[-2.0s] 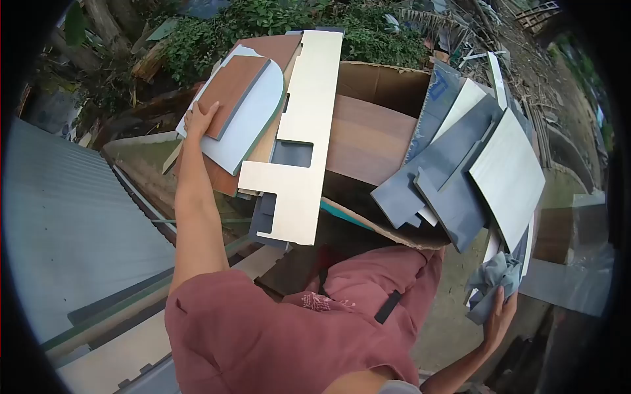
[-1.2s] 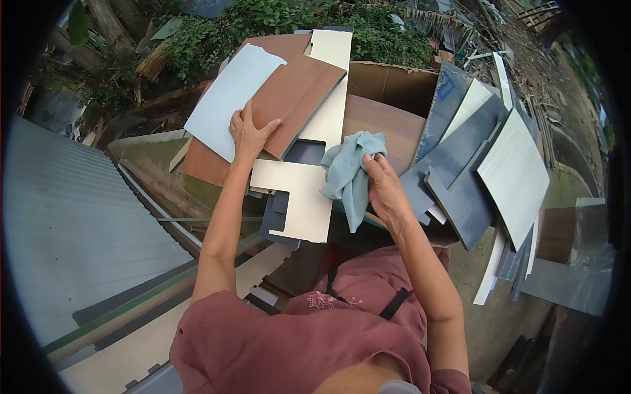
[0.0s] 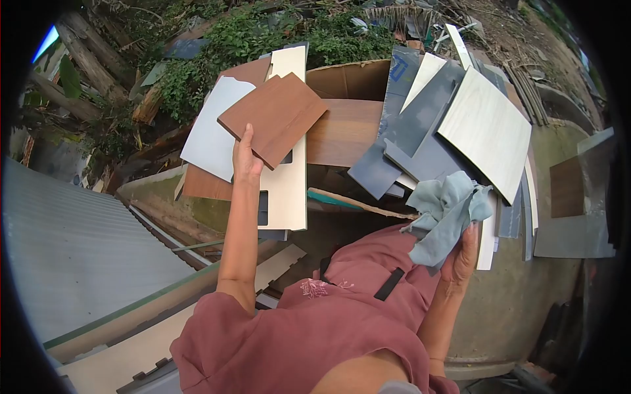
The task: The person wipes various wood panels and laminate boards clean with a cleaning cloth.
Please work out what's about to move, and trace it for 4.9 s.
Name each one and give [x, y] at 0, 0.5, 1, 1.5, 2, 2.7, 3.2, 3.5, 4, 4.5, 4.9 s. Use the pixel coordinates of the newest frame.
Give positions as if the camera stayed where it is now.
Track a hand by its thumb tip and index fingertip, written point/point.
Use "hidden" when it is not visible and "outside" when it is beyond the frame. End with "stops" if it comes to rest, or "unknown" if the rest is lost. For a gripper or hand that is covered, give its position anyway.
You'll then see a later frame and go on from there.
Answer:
blue-grey cleaning cloth: [447, 214] [335, 101] [463, 154] [421, 194] [459, 199] [450, 178] [452, 180] [448, 197] [314, 228] [319, 228] [318, 247]
small brown wood panel: [273, 119] [385, 148] [384, 128] [400, 99] [380, 143] [489, 131] [480, 115] stops
long cream panel with cutouts: [288, 172] [288, 172] [288, 172] [288, 172] [288, 172] [288, 172] [288, 172] [288, 172] [262, 141] [253, 142] [255, 149]
left hand: [250, 125]/[256, 125] [314, 156]/[319, 139] [337, 157]/[339, 133] [285, 177]/[339, 114] [348, 148]/[355, 136] [458, 100]/[459, 107] [217, 158]/[219, 159] [198, 166]/[199, 170] [229, 187]/[232, 189] [211, 181]/[232, 160] [215, 158]/[235, 141]
right hand: [470, 224]/[469, 199] [336, 146]/[333, 116] [447, 159]/[439, 149] [428, 178]/[420, 154] [453, 191]/[441, 180] [481, 158]/[472, 157] [458, 137]/[445, 150] [456, 160]/[445, 171] [295, 209]/[298, 214] [309, 193]/[306, 199] [313, 207]/[307, 208]

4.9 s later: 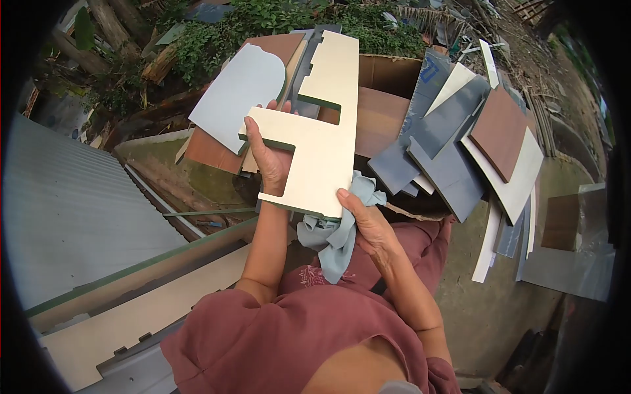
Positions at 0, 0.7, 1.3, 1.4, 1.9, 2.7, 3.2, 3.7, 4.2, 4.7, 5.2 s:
blue-grey cleaning cloth: [337, 234] [274, 183] [352, 115] [310, 162] [455, 69] [517, 126] [447, 172] [468, 226] [521, 242] [514, 251] [517, 252]
long cream panel with cutouts: [320, 118] [324, 127] [266, 189] [269, 169] [287, 139] [350, 138] [413, 122] [465, 150] [529, 187] [532, 189] [533, 192]
left hand: [243, 122]/[264, 108] [226, 100]/[255, 91] [200, 105]/[229, 92] [168, 104]/[211, 89] [73, 177]/[119, 95] [155, 92]/[236, 49] [340, 46]/[368, 35] [442, 96]/[444, 80] [506, 166]/[507, 159] [513, 198]/[508, 207] [510, 197]/[505, 207]
right hand: [342, 192]/[329, 192] [290, 225]/[284, 184] [333, 161]/[346, 132] [302, 197]/[300, 170] [455, 72]/[449, 78] [510, 131]/[508, 126] [455, 167]/[438, 154] [473, 210]/[446, 195] [516, 232]/[507, 226] [520, 242]/[513, 237] [518, 247]/[511, 245]

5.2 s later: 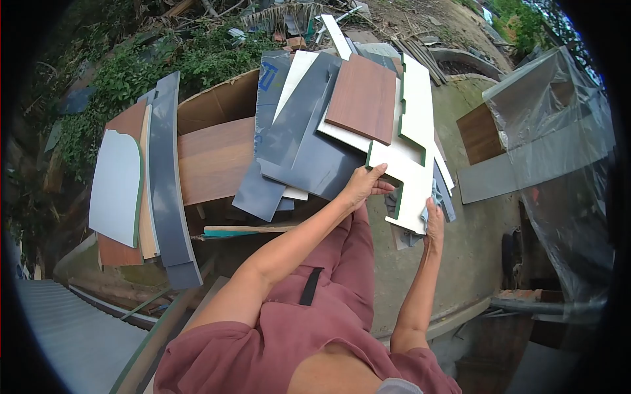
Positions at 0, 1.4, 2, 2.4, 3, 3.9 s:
blue-grey cleaning cloth: [432, 202] [403, 199] [327, 221] [320, 229] [211, 268] [197, 254]
long cream panel with cutouts: [414, 143] [401, 138] stops
white panel with rounded corner: [116, 187] [111, 194] [109, 190] [119, 197] [140, 202] [143, 199]
left hand: [387, 163]/[390, 173] [117, 209]/[97, 212] [134, 211]/[130, 191] [155, 212]/[148, 185] [112, 213]/[94, 215] [106, 263]/[113, 261]
right hand: [429, 199]/[422, 198] [454, 190]/[439, 172] [366, 214]/[362, 203] [353, 220]/[348, 211] [221, 230]/[206, 234] [176, 222]/[177, 223]

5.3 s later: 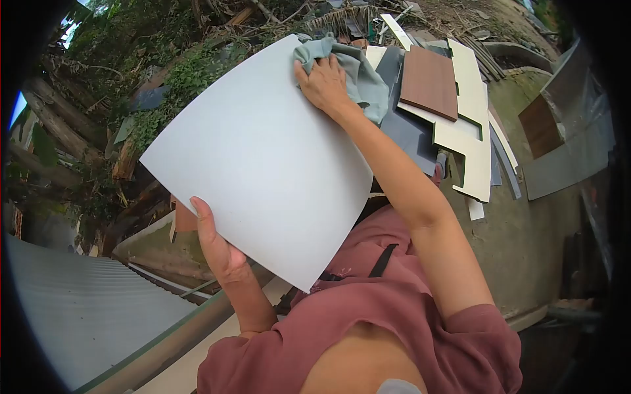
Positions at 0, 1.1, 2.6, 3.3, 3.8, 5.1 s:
blue-grey cleaning cloth: [350, 74] [419, 179] [404, 223] [406, 223] [392, 211] [397, 212]
white panel with rounded corner: [264, 163] [268, 100] [398, 71] [413, 82] stops
large brown wood panel: [184, 217] [184, 217] [184, 217] [184, 217] [184, 217] [188, 167]
left hand: [194, 201]/[211, 180] [236, 107]/[243, 102] [368, 56]/[371, 56] [369, 89]/[348, 89] [190, 236]/[199, 242] [169, 228]/[176, 224]
right hand: [295, 67]/[307, 62] [458, 178]/[449, 171] [426, 218]/[414, 223] [451, 218]/[440, 206] [438, 183]/[415, 172] [439, 182]/[417, 169]

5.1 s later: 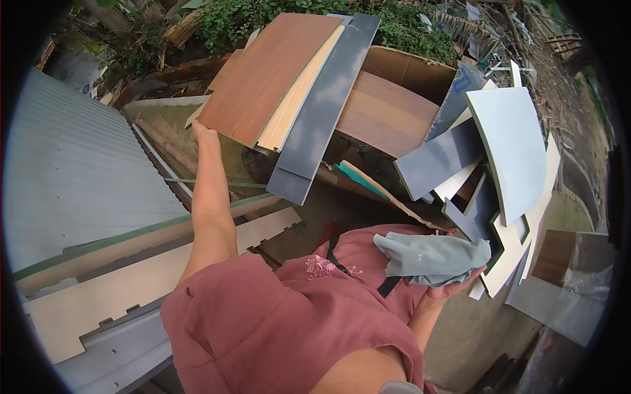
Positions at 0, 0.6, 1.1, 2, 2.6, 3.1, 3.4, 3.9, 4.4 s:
blue-grey cleaning cloth: [431, 257] [443, 228] [441, 238] [275, 67] [485, 91] [381, 163] [498, 157] [494, 238] [505, 271]
large brown wood panel: [266, 77] [274, 72] [257, 52] [347, 44] [332, 59] [359, 37] [406, 83] [505, 149] [517, 170]
left hand: [193, 118]/[202, 117] [216, 115]/[225, 109] [190, 79]/[199, 74] [166, 82]/[214, 59] [127, 113]/[157, 84] [193, 89]/[224, 55] [225, 95]/[265, 70] [479, 145]/[480, 139] [494, 180]/[491, 184]
right hand: [481, 262]/[473, 235] [472, 241]/[468, 221] [487, 226]/[479, 199] [236, 170]/[202, 127] [462, 86]/[474, 75] [417, 127]/[375, 110] [518, 139]/[501, 129] [521, 222]/[510, 218] [531, 274]/[527, 266]

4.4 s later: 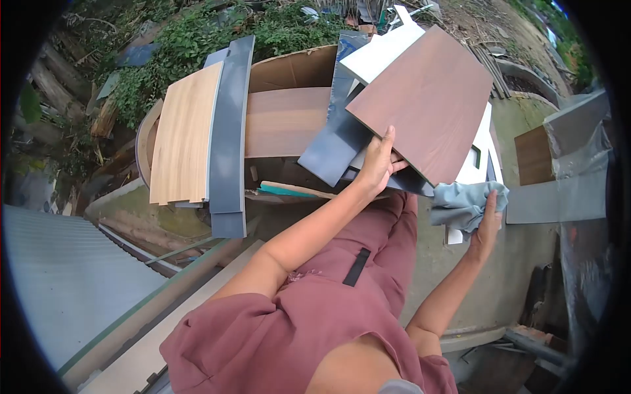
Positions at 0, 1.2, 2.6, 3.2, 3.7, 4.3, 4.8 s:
blue-grey cleaning cloth: [465, 204] [379, 217] [360, 224] [225, 146] [239, 59] [174, 194] [203, 205]
light oak wood panel: [184, 135] [185, 142] [133, 154] [156, 153] [150, 159] [155, 156] [162, 165]
left hand: [391, 127]/[399, 130] [155, 195]/[172, 191] [71, 191]/[68, 182] [75, 154]/[83, 143] [74, 188]/[85, 172] [77, 203]/[87, 186] [82, 209]/[89, 192]
right hand: [496, 193]/[489, 186] [419, 199]/[402, 188] [397, 202]/[375, 193] [223, 158]/[231, 137] [201, 60]/[213, 52] [169, 251]/[146, 217] [195, 242]/[190, 204]

